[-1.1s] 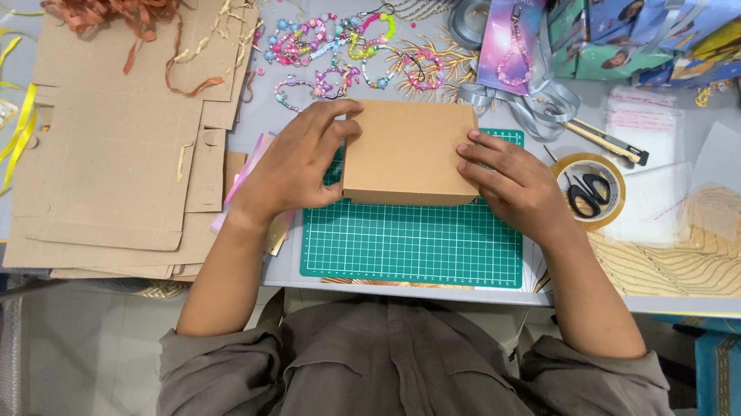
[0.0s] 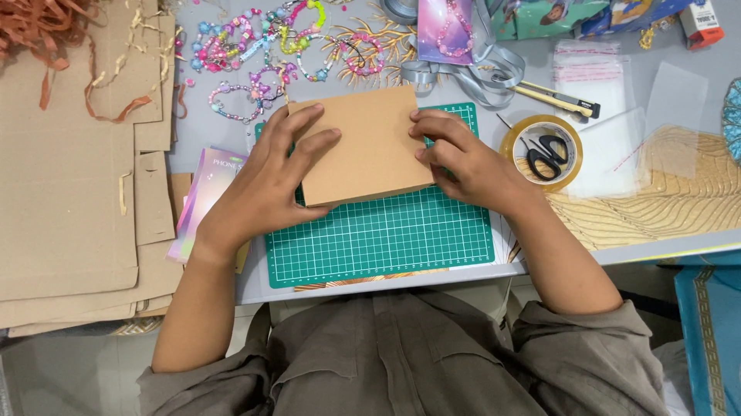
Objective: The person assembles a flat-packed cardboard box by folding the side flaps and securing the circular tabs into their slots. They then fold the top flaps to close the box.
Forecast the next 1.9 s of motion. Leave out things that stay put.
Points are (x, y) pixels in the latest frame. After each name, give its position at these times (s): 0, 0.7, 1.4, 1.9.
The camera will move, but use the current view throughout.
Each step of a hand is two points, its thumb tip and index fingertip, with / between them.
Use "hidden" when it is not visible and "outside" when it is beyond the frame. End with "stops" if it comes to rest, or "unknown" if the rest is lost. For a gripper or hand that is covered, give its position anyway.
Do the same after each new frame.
brown cardboard box: (361, 144) (364, 124) (365, 130) (371, 144)
left hand: (337, 205)/(335, 132) (315, 147)/(304, 108) (346, 193)/(271, 82) (353, 208)/(307, 107)
right hand: (431, 154)/(425, 156) (420, 139)/(433, 74) (435, 167)/(450, 59) (424, 206)/(410, 102)

